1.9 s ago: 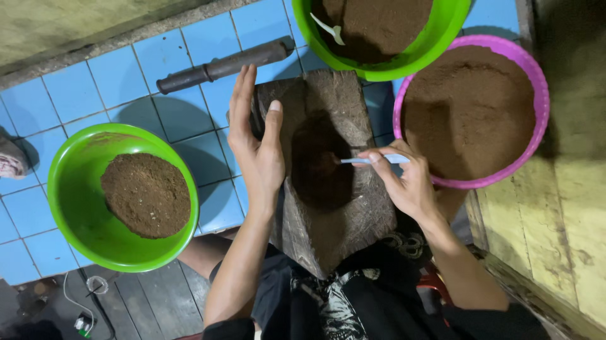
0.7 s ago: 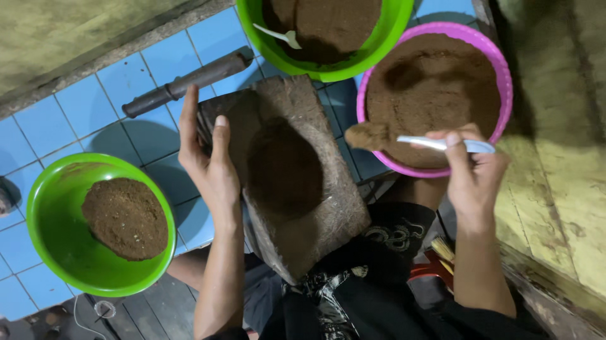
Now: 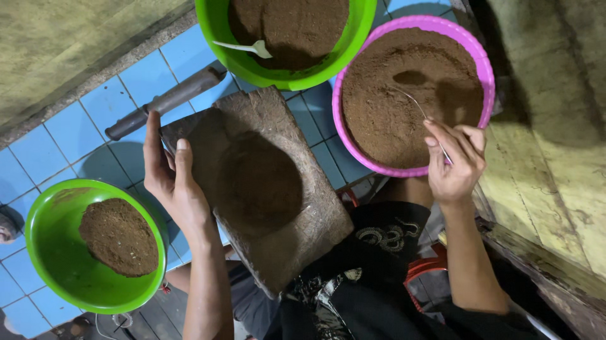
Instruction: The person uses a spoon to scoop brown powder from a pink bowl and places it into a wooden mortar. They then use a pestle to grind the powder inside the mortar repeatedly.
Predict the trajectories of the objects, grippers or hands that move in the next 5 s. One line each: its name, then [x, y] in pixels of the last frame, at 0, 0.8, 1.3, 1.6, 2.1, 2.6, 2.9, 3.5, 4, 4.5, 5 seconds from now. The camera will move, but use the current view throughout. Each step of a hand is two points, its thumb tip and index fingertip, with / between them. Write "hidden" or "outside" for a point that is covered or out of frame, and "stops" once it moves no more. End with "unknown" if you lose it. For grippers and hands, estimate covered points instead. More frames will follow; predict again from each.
metal spoon: [423, 115] [470, 101] [477, 95] [478, 96] [464, 112] [451, 119] [436, 128] [415, 136] [418, 137] [385, 118] [378, 146]
pink bowl of brown powder: [413, 96] [413, 96] [418, 95] [419, 96] [410, 111] [402, 114] [387, 123] [372, 133] [366, 132] stops
left hand: [181, 142]/[151, 116] [366, 172]/[370, 129] [360, 123]/[337, 83] [364, 124]/[344, 86] [391, 98]/[395, 72] [422, 61]/[415, 29] [378, 69]/[389, 54] [359, 71]/[366, 80] [386, 131]/[414, 99] [230, 168]/[177, 126] [218, 164]/[146, 135]
right hand: [428, 134]/[430, 123] [500, 115]/[481, 111] [512, 98]/[498, 85] [515, 98]/[495, 88] [493, 119]/[484, 107] [463, 151]/[469, 134] [447, 162]/[452, 146] [428, 170]/[433, 156] [446, 152]/[435, 143] [408, 144]/[402, 131] [405, 164]/[398, 160]

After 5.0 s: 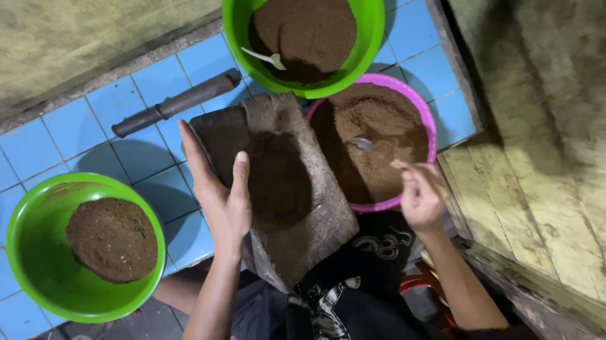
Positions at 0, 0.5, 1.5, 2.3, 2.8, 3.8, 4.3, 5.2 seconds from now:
metal spoon: [381, 154] [348, 163] [319, 176] [362, 177] [343, 181] [327, 195] [298, 191] [298, 150]
left hand: [244, 155]/[181, 121] [223, 155]/[176, 125] stops
right hand: [405, 171]/[398, 167] [391, 178]/[377, 170] [349, 194]/[336, 182] [389, 200]/[383, 189] [374, 206]/[366, 196] [341, 182]/[341, 190] [307, 187]/[303, 188] [308, 153]/[300, 147]

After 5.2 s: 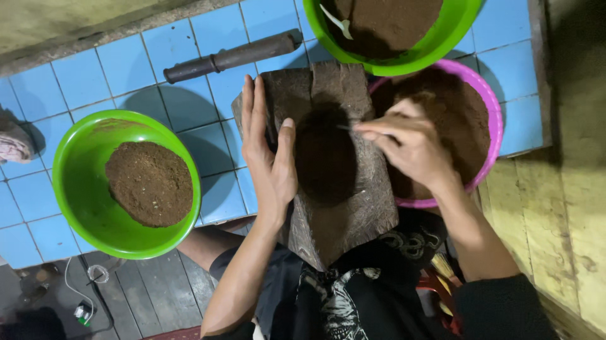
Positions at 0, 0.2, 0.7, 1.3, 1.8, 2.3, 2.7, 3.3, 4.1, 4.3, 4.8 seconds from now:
metal spoon: [358, 128] [353, 148] [362, 146] [364, 150] [369, 153] [451, 146] [464, 139] [442, 163] [360, 170] [369, 135] [364, 135]
right hand: [368, 134]/[360, 125] [355, 148]/[351, 145] [382, 139]/[373, 136] [385, 141]/[375, 139] [390, 149]/[380, 149] [490, 149]/[477, 149] [490, 162]/[481, 154] [475, 179]/[464, 170] [377, 186]/[365, 176] [386, 153]/[381, 143] [374, 148]/[366, 139]

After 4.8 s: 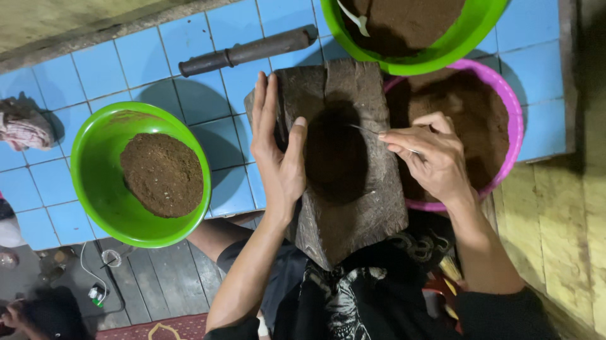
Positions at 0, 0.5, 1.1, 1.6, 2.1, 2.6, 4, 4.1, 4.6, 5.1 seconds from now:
metal spoon: [377, 134] [377, 139] [368, 149] [365, 142] [337, 193] [359, 159] [348, 177] [355, 169] [352, 165] [350, 171]
left hand: [301, 119]/[272, 75] [300, 118]/[271, 75] [300, 119]/[271, 74] [299, 117]/[272, 74] [281, 116]/[274, 77] [282, 114]/[275, 76] stops
right hand: [386, 148]/[379, 139] [394, 156]/[385, 146] [386, 159]/[376, 151] [374, 150]/[363, 143] [348, 202]/[327, 200] [382, 175]/[367, 163] [361, 178]/[343, 176] [367, 166]/[347, 164] [368, 164]/[344, 160] [370, 169]/[344, 165]

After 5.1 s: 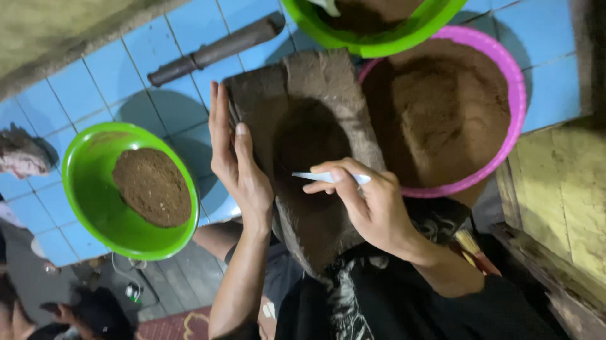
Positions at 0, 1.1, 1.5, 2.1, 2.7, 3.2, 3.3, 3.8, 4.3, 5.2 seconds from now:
metal spoon: [317, 177] [332, 171] [310, 170] [342, 185] [353, 166] [383, 173] [361, 169] [357, 153] [373, 141] [357, 144]
right hand: [337, 173]/[311, 171] [327, 173]/[321, 174] [315, 166]/[297, 165] [334, 186]/[325, 191] [345, 170]/[347, 179] [395, 172]/[400, 185] [363, 172]/[370, 185] [363, 156]/[365, 164] [386, 151]/[378, 136] [365, 143]/[357, 136]

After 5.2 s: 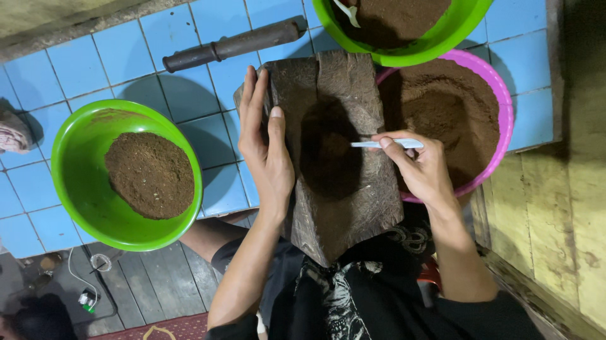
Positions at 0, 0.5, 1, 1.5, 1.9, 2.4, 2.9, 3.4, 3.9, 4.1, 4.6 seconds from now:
metal spoon: [371, 144] [371, 146] [392, 151] [504, 144] [507, 133] [409, 170] [394, 159] [373, 158] [384, 159] [361, 152] [381, 140]
left hand: [275, 108]/[262, 70] [275, 107]/[262, 70] [282, 109]/[264, 71] [285, 107]/[262, 73] [288, 106]/[260, 73] [284, 108]/[261, 72] stops
right hand: [379, 144]/[372, 137] [382, 142]/[374, 137] [414, 148]/[403, 146] [531, 147]/[512, 143] [518, 157]/[517, 146] [422, 171]/[422, 166] [402, 171]/[399, 161] [373, 159]/[374, 157] [395, 153]/[391, 159] [371, 155]/[376, 157] [391, 148]/[393, 138]

